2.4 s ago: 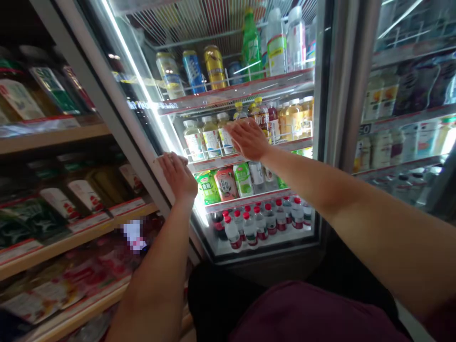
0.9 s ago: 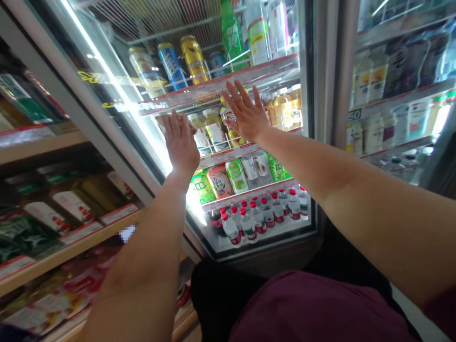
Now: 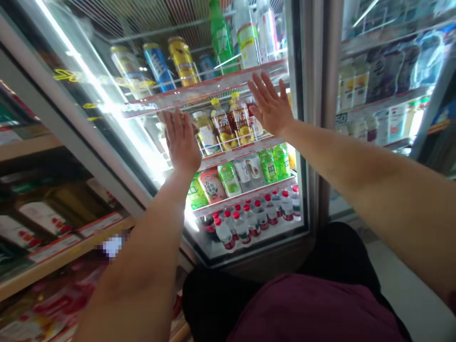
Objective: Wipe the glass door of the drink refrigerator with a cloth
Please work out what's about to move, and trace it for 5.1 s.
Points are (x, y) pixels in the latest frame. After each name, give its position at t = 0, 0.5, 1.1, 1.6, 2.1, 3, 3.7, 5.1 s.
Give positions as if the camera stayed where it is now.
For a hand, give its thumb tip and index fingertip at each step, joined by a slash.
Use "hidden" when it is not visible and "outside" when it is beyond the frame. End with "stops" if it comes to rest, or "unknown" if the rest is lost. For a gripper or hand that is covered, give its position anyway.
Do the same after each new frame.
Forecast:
small beige cloth: (178, 123) (196, 104) (206, 105) (217, 114) (233, 127) (249, 159) (226, 134) (198, 129)
left hand: (196, 133)/(188, 112) (213, 122)/(209, 98) (217, 122)/(218, 99) (225, 133)/(232, 109) (238, 142)/(249, 124) (257, 171)/(263, 159) (231, 149)/(240, 131) (206, 145)/(210, 122)
right hand: (251, 106)/(248, 82) (253, 108)/(248, 84) (253, 109)/(248, 84) (263, 126)/(261, 103) (268, 131)/(266, 113) (275, 152)/(277, 134) (269, 125)/(271, 103) (253, 123)/(252, 101)

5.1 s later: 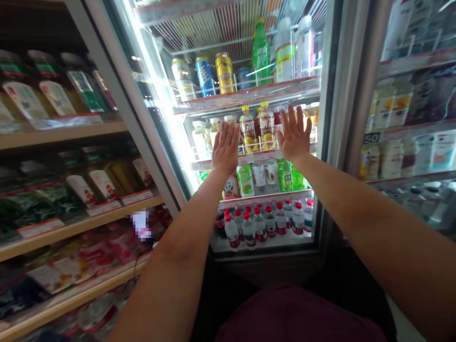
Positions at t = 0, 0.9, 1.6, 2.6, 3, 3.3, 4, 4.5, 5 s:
small beige cloth: (228, 130) (231, 133) (237, 136) (256, 151) (260, 155) (248, 149) (229, 133) (232, 132) (236, 137)
left hand: (232, 144)/(239, 125) (237, 149)/(241, 129) (244, 150)/(250, 133) (258, 162)/(266, 149) (260, 164)/(271, 153) (253, 161)/(260, 147) (237, 143)/(236, 125) (239, 145)/(242, 127) (242, 150)/(249, 132)

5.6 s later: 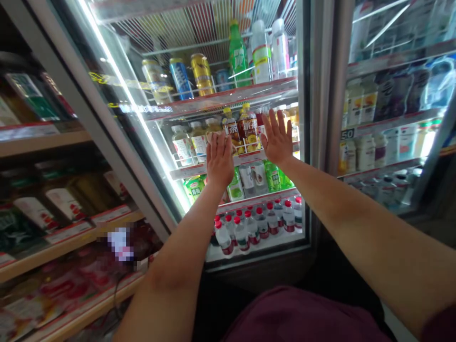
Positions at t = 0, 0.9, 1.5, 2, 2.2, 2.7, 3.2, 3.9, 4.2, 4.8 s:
small beige cloth: (220, 143) (221, 150) (216, 148) (208, 151) (212, 156) (210, 157) (209, 159) (202, 149) (208, 159) (202, 159)
left hand: (228, 156)/(230, 138) (227, 163)/(231, 146) (222, 162)/(226, 144) (218, 162)/(219, 145) (221, 166)/(219, 149) (219, 166)/(219, 149) (220, 167)/(219, 151) (212, 162)/(210, 142) (216, 169)/(215, 151) (210, 166)/(207, 149)
right hand: (262, 135)/(261, 116) (262, 135)/(261, 117) (250, 144)/(242, 127) (241, 151)/(240, 132) (242, 151)/(240, 132) (242, 151)/(240, 132) stops

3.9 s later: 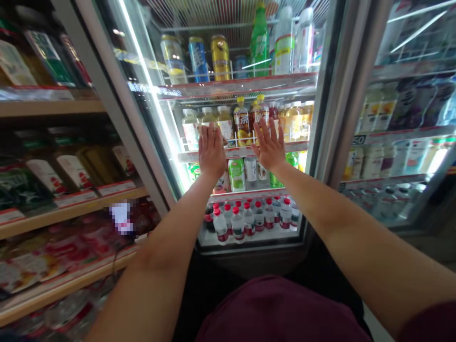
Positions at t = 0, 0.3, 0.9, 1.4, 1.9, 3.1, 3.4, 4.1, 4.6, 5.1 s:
small beige cloth: (211, 135) (216, 145) (210, 144) (223, 143) (237, 150) (248, 143) (257, 125) (249, 131) (257, 129) (279, 105)
left hand: (220, 149)/(220, 128) (222, 156)/(224, 138) (217, 153)/(216, 135) (228, 150)/(220, 130) (213, 146)/(203, 129) (216, 146)/(203, 131) (215, 146)/(202, 132) (216, 147)/(204, 130) (209, 137)/(198, 124) (221, 123)/(212, 104)
right hand: (252, 144)/(252, 125) (252, 144)/(252, 125) (253, 145)/(252, 125) (235, 155)/(223, 140) (236, 159)/(225, 153) (247, 160)/(236, 149) (252, 144)/(244, 132) (250, 146)/(237, 135) (256, 145)/(242, 132) (268, 123)/(261, 104)

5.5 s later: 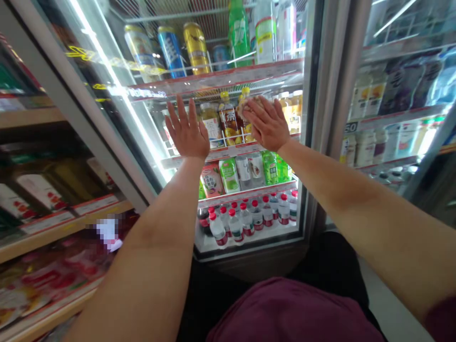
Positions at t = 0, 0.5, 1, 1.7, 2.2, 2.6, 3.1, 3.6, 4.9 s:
small beige cloth: (255, 109) (261, 107) (259, 108) (265, 92) (268, 95) (268, 100) (267, 103) (258, 104) (233, 87)
left hand: (204, 123)/(190, 101) (206, 121)/(191, 101) (205, 122)/(193, 102) (209, 124)/(201, 100) (233, 141)/(235, 112) (233, 144)/(235, 113) (230, 135)/(235, 110) (233, 137)/(234, 113) (205, 108)/(194, 84)
right hand: (251, 128)/(240, 112) (255, 126)/(247, 108) (254, 129)/(244, 111) (255, 111)/(250, 91) (262, 113)/(256, 92) (261, 117)/(253, 100) (263, 119)/(255, 101) (256, 119)/(245, 105) (235, 104)/(219, 87)

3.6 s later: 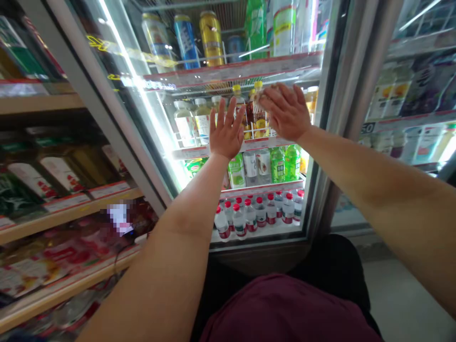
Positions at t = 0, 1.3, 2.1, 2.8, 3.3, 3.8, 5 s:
small beige cloth: (271, 98) (246, 79) (247, 89) (244, 97) (265, 68) (228, 82) (230, 94)
left hand: (242, 131)/(245, 106) (217, 100)/(207, 74) (215, 102)/(207, 75) (215, 105)/(209, 76) (195, 111)/(179, 87) (193, 108)/(180, 85) (192, 112)/(179, 89)
right hand: (267, 113)/(257, 98) (247, 97)/(232, 78) (246, 107)/(232, 91) (246, 118)/(229, 102) (259, 94)/(255, 62) (233, 103)/(215, 80) (232, 113)/(216, 94)

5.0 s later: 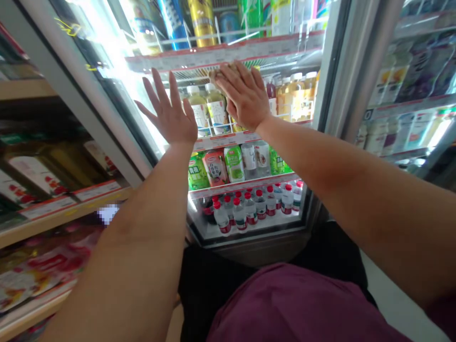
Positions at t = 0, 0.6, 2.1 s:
small beige cloth: (227, 79) (222, 101) (223, 110)
left hand: (186, 100)/(170, 74) (187, 101)/(170, 76) (180, 136)/(162, 117)
right hand: (230, 101)/(211, 80) (227, 121)/(204, 108) (230, 132)/(207, 117)

